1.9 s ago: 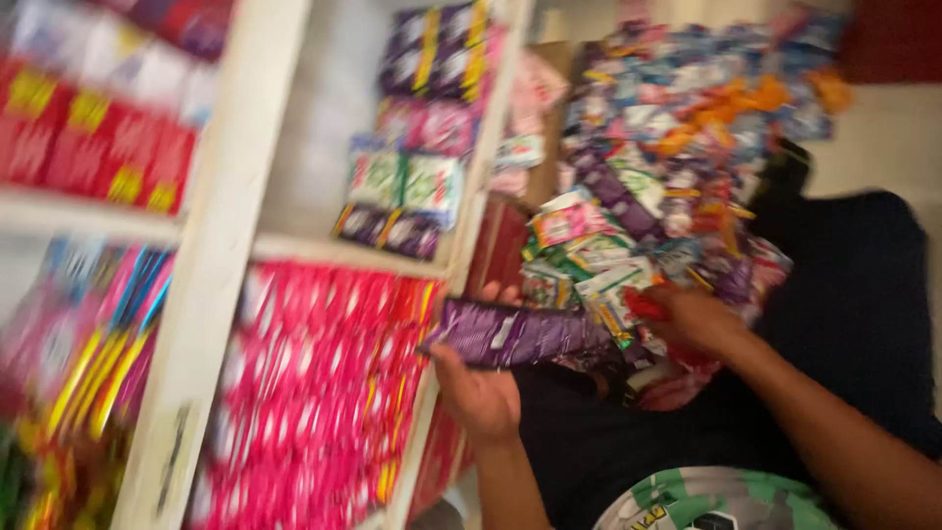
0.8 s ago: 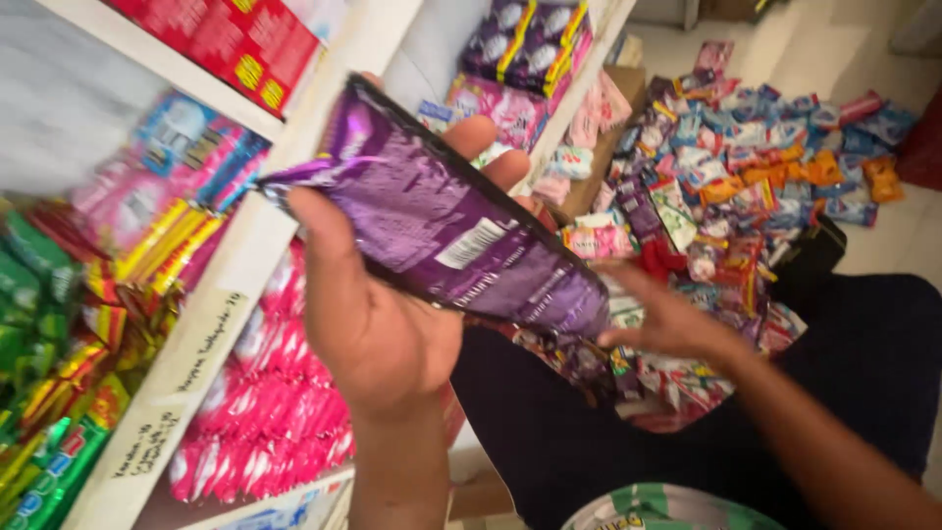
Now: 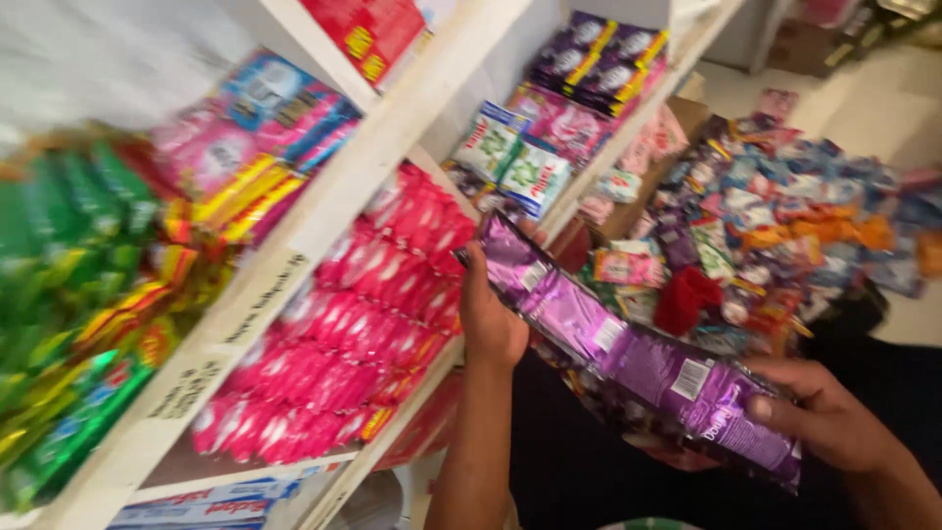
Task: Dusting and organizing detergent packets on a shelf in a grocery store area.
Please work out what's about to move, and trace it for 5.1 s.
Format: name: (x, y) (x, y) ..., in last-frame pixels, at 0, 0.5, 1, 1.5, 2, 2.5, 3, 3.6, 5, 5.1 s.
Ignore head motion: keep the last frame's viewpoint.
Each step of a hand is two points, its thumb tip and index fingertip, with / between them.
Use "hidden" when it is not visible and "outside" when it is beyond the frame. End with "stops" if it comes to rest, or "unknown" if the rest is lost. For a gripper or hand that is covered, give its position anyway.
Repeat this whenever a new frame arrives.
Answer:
purple Downy sachet strip: (626, 353) (686, 380) (723, 387) (704, 407) (671, 382) (693, 396) (713, 413) (714, 411) (740, 386) (738, 386)
left hand: (467, 247)/(501, 214) (580, 321)/(642, 281) (707, 389)/(722, 320) (727, 437)/(739, 364) (695, 377)/(699, 343) (691, 369)/(702, 337) (676, 367)/(677, 360) (674, 362)/(673, 359) (723, 402)/(743, 323) (730, 416)/(741, 328)
right hand: (750, 405)/(713, 384) (719, 385)/(705, 373) (756, 374)/(743, 335) (726, 406)/(705, 350) (702, 409)/(697, 386) (713, 396)/(725, 380) (744, 401)/(752, 392) (745, 404)/(753, 396) (748, 355)/(758, 343) (750, 352)/(761, 340)

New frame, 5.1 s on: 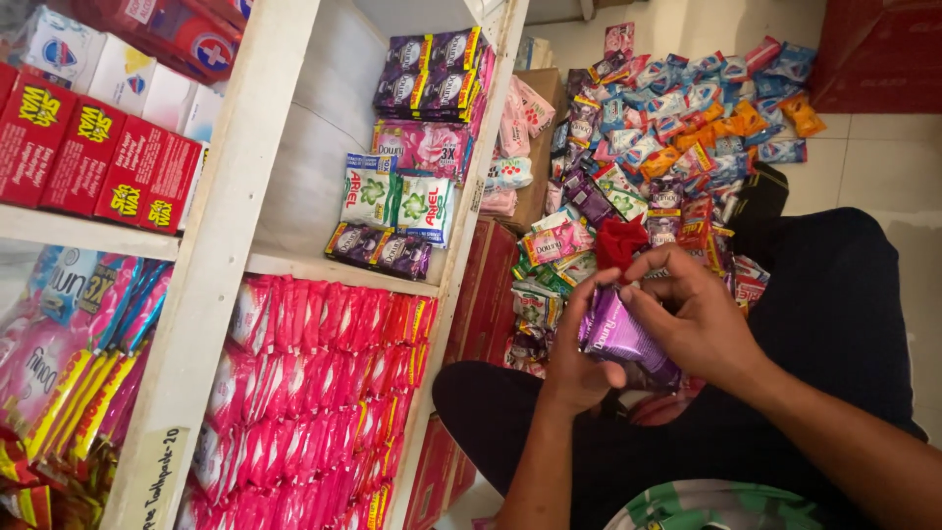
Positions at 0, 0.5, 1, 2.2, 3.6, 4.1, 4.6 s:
purple Downy sachet strip: (626, 336) (599, 317) (560, 315) (526, 335) (591, 328) (592, 335) (569, 325)
left hand: (616, 382)/(610, 277) (642, 334)/(605, 262) (541, 296)/(536, 236) (304, 357)/(295, 314) (576, 379)/(564, 269) (629, 430)/(563, 275) (599, 352)/(550, 259)
right hand: (626, 296)/(631, 279) (615, 292)/(633, 263) (613, 326)/(608, 268) (711, 309)/(709, 248) (596, 385)/(580, 256) (628, 395)/(586, 249) (706, 278)/(599, 218)

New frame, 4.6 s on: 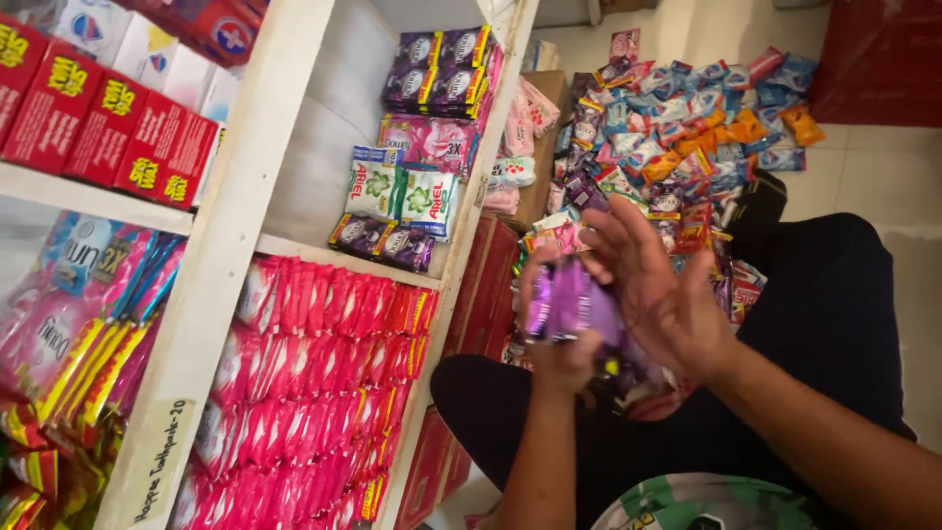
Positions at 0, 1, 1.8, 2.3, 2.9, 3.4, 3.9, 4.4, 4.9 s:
purple Downy sachet strip: (574, 309) (561, 349) (587, 334) (587, 332) (614, 367) (627, 377) (629, 334) (630, 355) (610, 348)
left hand: (604, 333)/(556, 246) (410, 355)/(382, 272) (613, 404)/(551, 273) (625, 355)/(566, 279) (559, 322)/(548, 272) (573, 320)/(578, 283) (590, 321)/(582, 289) (614, 342)/(597, 319) (592, 337)/(579, 318)
right hand: (711, 260)/(606, 206) (690, 354)/(682, 342) (616, 311)/(614, 310) (638, 333)/(654, 276) (634, 372)/(618, 333) (634, 371)/(616, 339) (635, 337)/(645, 287) (635, 360)/(643, 314) (632, 365)/(641, 322)

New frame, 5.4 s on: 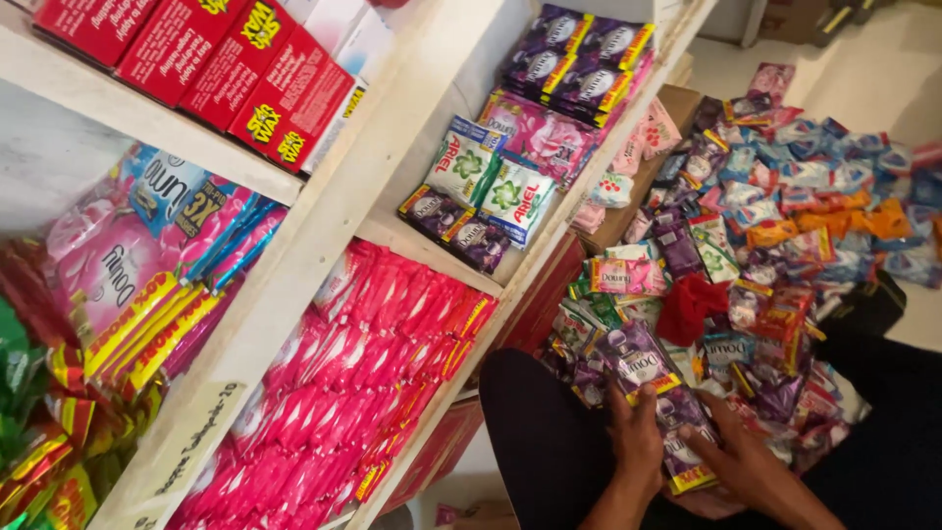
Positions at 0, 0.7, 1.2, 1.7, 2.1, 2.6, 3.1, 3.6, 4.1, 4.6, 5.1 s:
purple Downy sachet strip: (659, 400) (554, 154) (539, 98) (537, 98) (539, 118) stops
white and green Ariel sachet strip: (640, 312) (640, 312) (640, 312) (640, 312) (640, 312) (640, 312) (640, 312) (640, 312) (655, 333) stops
left hand: (646, 386)/(619, 366) (537, 144)/(508, 153) (520, 103)/(489, 107) (541, 126)/(508, 123) (542, 141)/(513, 127) (548, 357)/(539, 339) (549, 379)/(536, 349) (560, 364)/(554, 347) (566, 329)/(561, 320) (569, 323)/(564, 312) (562, 326)/(556, 321)
right hand: (683, 433)/(693, 396) (591, 183)/(611, 191) (552, 125)/(558, 133) (556, 134)/(559, 148) (574, 135)/(598, 130) (750, 318)/(746, 329) (752, 373)/(760, 369) (693, 392)/(697, 384) (652, 398)/(646, 363) (664, 390)/(669, 394) (646, 431)/(646, 422)

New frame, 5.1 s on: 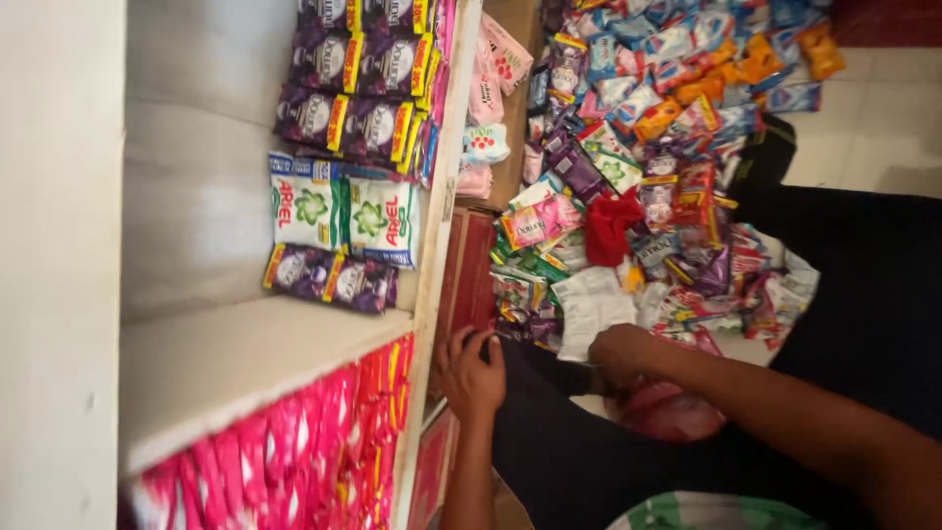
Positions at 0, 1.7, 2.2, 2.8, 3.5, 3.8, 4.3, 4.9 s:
red cloth: (609, 225) (609, 225) (609, 225) (609, 225) (609, 225) (640, 207) (620, 232) (640, 300)
white and green Ariel sachet strip: (593, 308) outside (779, 336) (710, 356) (709, 369) stops
left hand: (494, 339)/(486, 334) (705, 341)/(696, 313) (471, 407)/(464, 381) (468, 433)/(472, 432) (623, 222)/(608, 187) (647, 200)/(657, 169) (625, 212)/(625, 202) (641, 323)/(634, 298)

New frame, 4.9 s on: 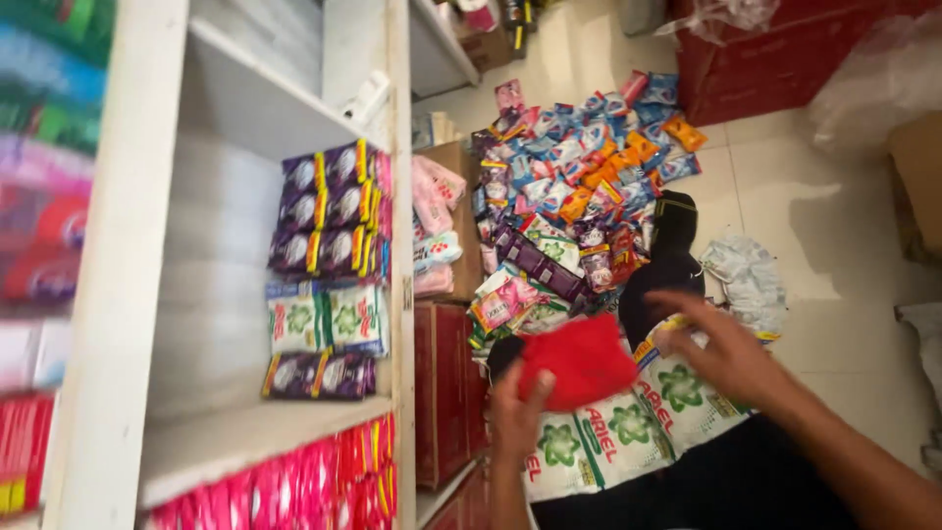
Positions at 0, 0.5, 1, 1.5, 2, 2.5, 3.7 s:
red cloth: (577, 362) (661, 454) (545, 460) (528, 467) (512, 476) (500, 489) (555, 443)
white and green Ariel sachet strip: (640, 420) (651, 388) (667, 388) (643, 390) (641, 398) (637, 394) (630, 398)
left hand: (548, 371)/(548, 354) (556, 477)/(553, 461) (509, 471)/(509, 450) (458, 505)/(472, 462) (461, 501)/(478, 456) (462, 499)/(477, 459) (475, 507)/(467, 469)
right hand: (658, 338)/(653, 298) (651, 457)/(636, 419) (583, 518)/(538, 519) (545, 514)/(503, 511) (525, 523)/(476, 511) outside/(479, 524) (585, 485)/(538, 470)

